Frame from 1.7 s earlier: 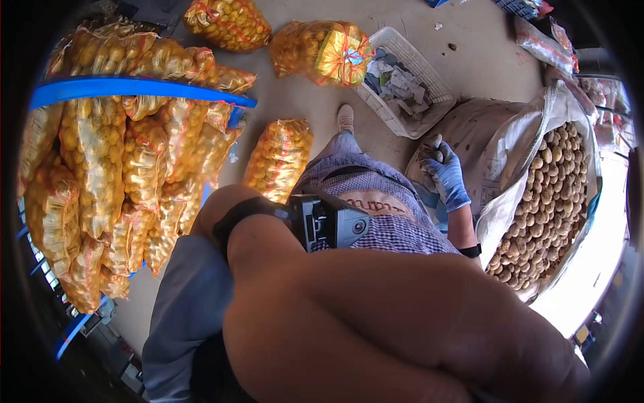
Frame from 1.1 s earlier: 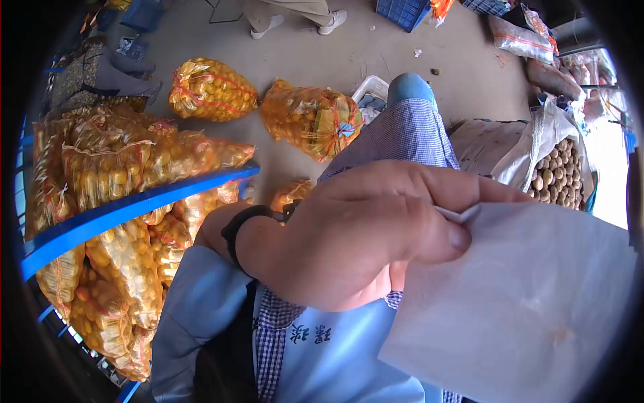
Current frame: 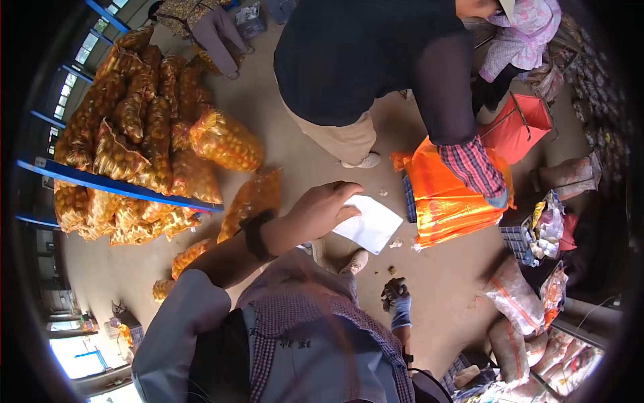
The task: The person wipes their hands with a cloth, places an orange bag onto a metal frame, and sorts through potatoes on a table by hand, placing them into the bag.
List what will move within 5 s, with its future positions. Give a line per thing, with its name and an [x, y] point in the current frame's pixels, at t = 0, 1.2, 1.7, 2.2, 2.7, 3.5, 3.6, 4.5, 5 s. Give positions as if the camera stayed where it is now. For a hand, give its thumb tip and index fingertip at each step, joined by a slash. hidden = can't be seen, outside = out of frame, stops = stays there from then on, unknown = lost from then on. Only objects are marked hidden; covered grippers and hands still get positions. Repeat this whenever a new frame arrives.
white tissue cloth: [369, 223] hidden hidden hidden hidden hidden hidden hidden outside
left hand: [352, 210]/[355, 191] [212, 8]/outside outside outside outside outside outside outside outside
right hand: [386, 289]/[390, 285] [388, 156]/[391, 147] [401, 104]/[403, 100] [402, 49]/[404, 47] [397, 19]/[401, 21] outside/[418, 0] outside outside outside

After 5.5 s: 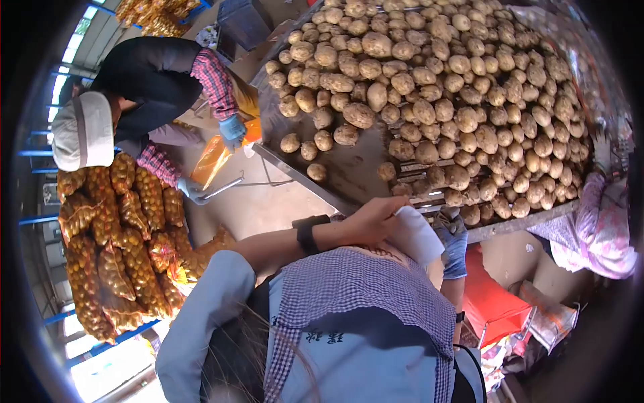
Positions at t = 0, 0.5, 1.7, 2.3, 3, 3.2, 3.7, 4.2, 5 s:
white tissue cloth: [416, 235] [409, 375] [252, 238] hidden hidden hidden hidden hidden hidden
left hand: [398, 218]/[410, 214] [491, 386]/[558, 362] [250, 227]/[248, 222] [292, 260]/[295, 259] [343, 248]/[349, 243] [331, 253]/[338, 249] [325, 201]/[321, 182] [315, 202]/[316, 196] [313, 213]/[311, 203]
right hand: [436, 221]/[443, 218] [410, 214]/[415, 205] [348, 225]/[352, 221] [354, 235]/[360, 231] [379, 213]/[384, 206] [376, 202]/[378, 196] [341, 197]/[332, 187] [340, 212]/[340, 188] [312, 217]/[314, 215]

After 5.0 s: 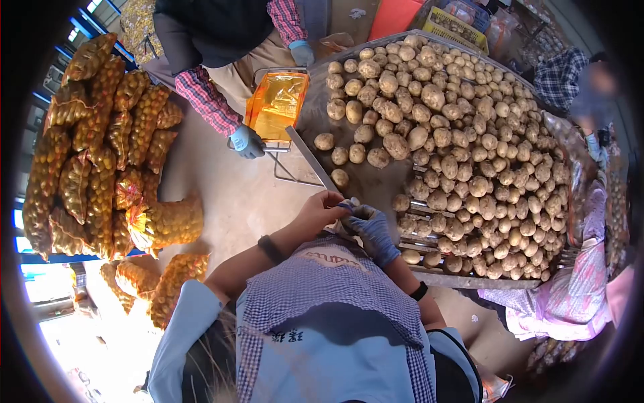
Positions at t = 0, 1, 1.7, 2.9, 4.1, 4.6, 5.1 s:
left hand: [346, 210]/[343, 201] [316, 172]/[323, 170] [369, 134]/[371, 144] [294, 100]/[303, 108] [300, 109]/[288, 102] [329, 101]/[333, 83] [333, 113]/[333, 93]
right hand: [346, 214]/[346, 213] [290, 194]/[300, 198] [328, 168]/[334, 174] [364, 119]/[389, 103] [328, 97]/[344, 75] [359, 114]/[381, 101] [357, 126]/[380, 111]

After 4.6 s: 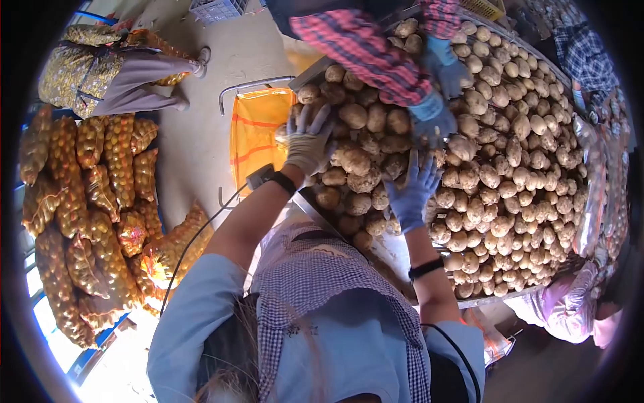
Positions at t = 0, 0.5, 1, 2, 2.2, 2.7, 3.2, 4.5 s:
left hand: [332, 145]/[334, 118] [342, 177]/[338, 147] [278, 160]/[270, 139] [311, 153]/[305, 131] [358, 187]/[358, 158] [317, 173]/[313, 149] [342, 196]/[351, 176] [353, 186]/[351, 162]
right hand: [378, 176]/[405, 151] [374, 189]/[403, 164] [386, 184]/[412, 161] [423, 209]/[454, 198] [380, 228]/[401, 206] [432, 194]/[456, 182] [382, 223]/[400, 196] [497, 228]/[518, 233]

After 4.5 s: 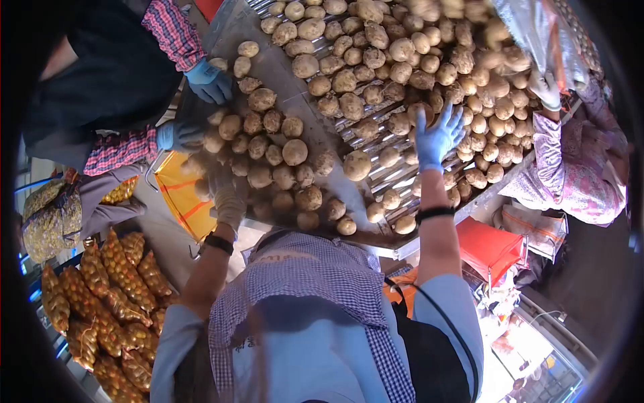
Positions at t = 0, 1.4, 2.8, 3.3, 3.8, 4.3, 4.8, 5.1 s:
small brown potato: hidden [343, 190] [267, 220] [294, 246] [419, 293] [406, 402] hidden hidden
small brown potato: hidden hidden [315, 242] [306, 270] [406, 310] [399, 402] hidden hidden
left hand: [244, 178]/[228, 162] [334, 183]/[337, 173] [259, 207]/[280, 186] [219, 195]/[262, 192] [361, 250]/[366, 254] [413, 280]/[408, 281] [406, 263]/[405, 264] [364, 248]/[370, 241]
right hand: [408, 112]/[440, 99] [416, 160]/[436, 152] [307, 222]/[296, 202] [318, 251]/[300, 222] [422, 300]/[420, 281] outside/[405, 397] [438, 323]/[439, 319] [436, 250]/[446, 241]

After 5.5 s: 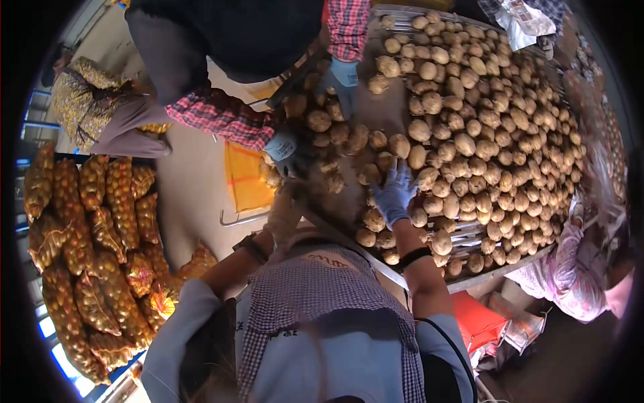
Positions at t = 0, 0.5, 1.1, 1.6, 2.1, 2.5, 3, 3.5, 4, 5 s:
left hand: [307, 200]/[306, 186] [317, 194]/[305, 172] [338, 182]/[325, 158] [350, 177]/[340, 152] [348, 175]/[339, 151] [356, 176]/[347, 147] [363, 178]/[358, 156] [364, 184]/[362, 160] [327, 158]/[310, 140] [350, 150]/[351, 151]
right hand: [374, 183]/[398, 159] [449, 140]/[476, 128] [379, 192]/[396, 161] [388, 181]/[400, 161] [463, 174]/[491, 162] [414, 193]/[429, 168] [440, 151]/[437, 146] [436, 222]/[446, 202] [349, 180]/[354, 145] [379, 158]/[374, 146]

